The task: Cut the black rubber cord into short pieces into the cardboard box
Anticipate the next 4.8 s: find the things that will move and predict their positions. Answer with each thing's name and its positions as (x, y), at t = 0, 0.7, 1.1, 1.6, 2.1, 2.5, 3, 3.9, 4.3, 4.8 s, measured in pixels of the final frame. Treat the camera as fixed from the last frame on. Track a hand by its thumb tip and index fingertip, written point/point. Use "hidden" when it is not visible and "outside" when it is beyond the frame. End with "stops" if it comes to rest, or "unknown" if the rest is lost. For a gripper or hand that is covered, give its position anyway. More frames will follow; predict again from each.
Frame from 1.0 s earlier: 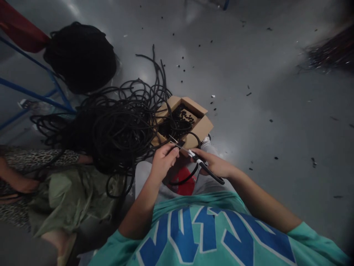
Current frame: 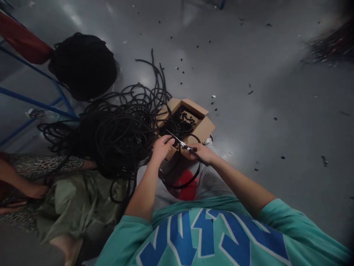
black-handled scissors: (184, 145) (183, 143) (184, 142) (186, 138) (191, 142) (190, 152) (191, 153) (191, 153) (190, 151) (191, 150)
left hand: (175, 140)/(174, 140) (175, 137)/(174, 140) (176, 137)/(176, 141) (172, 133)/(171, 135) (174, 138)/(172, 137) (179, 144)/(174, 143) (181, 148)/(177, 147) (178, 149)/(182, 147) (181, 147)/(179, 144) (181, 147)/(182, 145)
right hand: (190, 158)/(181, 150) (190, 155)/(181, 148) (188, 154)/(180, 145) (189, 149)/(184, 144) (195, 156)/(187, 145) (195, 166)/(185, 152) (198, 167)/(187, 155) (197, 167)/(186, 157) (195, 164)/(188, 157) (196, 165)/(185, 154)

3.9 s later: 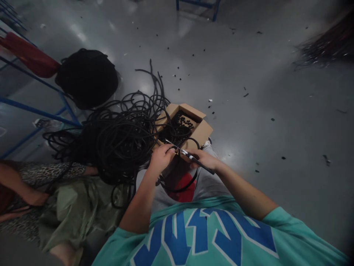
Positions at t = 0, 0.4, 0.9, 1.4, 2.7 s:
black-handled scissors: (185, 153) (185, 152) (185, 150) (183, 139) (187, 153)
black rubber cord: (182, 190) (182, 190) (182, 189) (180, 190) (186, 183)
left hand: (173, 150)/(176, 148) (176, 148)/(174, 145) (176, 148)/(177, 146) (171, 135)/(172, 138) (189, 145)/(185, 149)
right hand: (191, 166)/(181, 157) (190, 163)/(183, 157) (190, 164)/(180, 154) (187, 153)/(181, 145) (185, 165)/(189, 151)

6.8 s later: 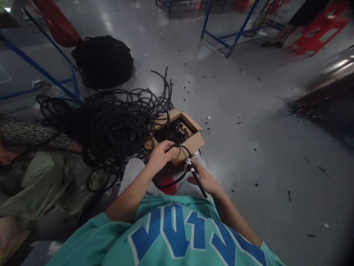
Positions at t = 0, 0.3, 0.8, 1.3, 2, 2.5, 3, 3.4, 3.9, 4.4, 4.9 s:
black-handled scissors: (190, 166) (188, 163) (188, 159) (186, 152) (186, 148) (186, 146) (185, 142) (181, 137) (182, 136) (181, 135) (197, 134)
black rubber cord: (169, 185) (170, 187) (172, 187) (172, 185) (172, 184) (172, 184) (173, 183) (171, 180) stops
left hand: (177, 148)/(176, 146) (180, 154)/(180, 151) (182, 152)/(181, 148) (181, 146)/(178, 142) (179, 140)/(178, 144) (180, 141)/(178, 137) (180, 135)/(176, 139) (178, 131)/(177, 136) (176, 133)/(178, 133) (175, 131)/(176, 135) (174, 133)/(173, 131)
right hand: (189, 180)/(185, 162) (185, 179)/(183, 161) (185, 174)/(183, 159) (187, 166)/(182, 158) (185, 163)/(181, 149) (186, 159)/(181, 150) (186, 153)/(180, 146) (182, 147)/(178, 142) (182, 146)/(178, 140) (180, 143)/(179, 140) (193, 141)/(193, 136)

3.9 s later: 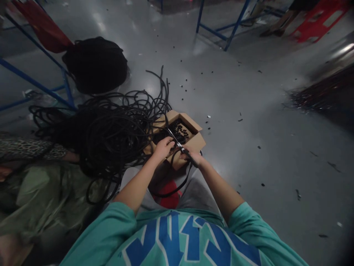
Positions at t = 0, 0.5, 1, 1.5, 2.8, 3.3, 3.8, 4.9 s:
black-handled scissors: (180, 146) (179, 144) (197, 142) (184, 157) hidden (174, 136) hidden (176, 134)
black rubber cord: (170, 194) (170, 194) (171, 194) (171, 196) (172, 176) (173, 176) (173, 173) (174, 169)
left hand: (173, 143)/(175, 142) (172, 140)/(173, 144) (171, 143)/(169, 140) (176, 149)/(172, 148) (168, 134)/(170, 136) (170, 134)/(171, 134) (170, 131)/(171, 133) (172, 128)/(173, 131)
right hand: (180, 157)/(176, 150) (178, 153)/(177, 149) (192, 151)/(192, 144) (186, 171)/(181, 157) unknown

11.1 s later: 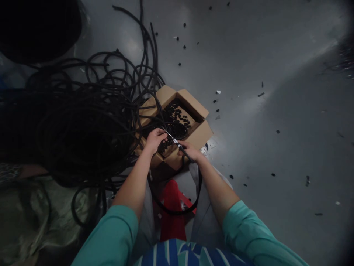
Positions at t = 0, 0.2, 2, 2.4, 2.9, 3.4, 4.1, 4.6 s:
left hand: (169, 134)/(165, 134) (168, 134)/(165, 133) (169, 137)/(171, 136) (168, 136)/(169, 136) (170, 137)/(169, 141) stops

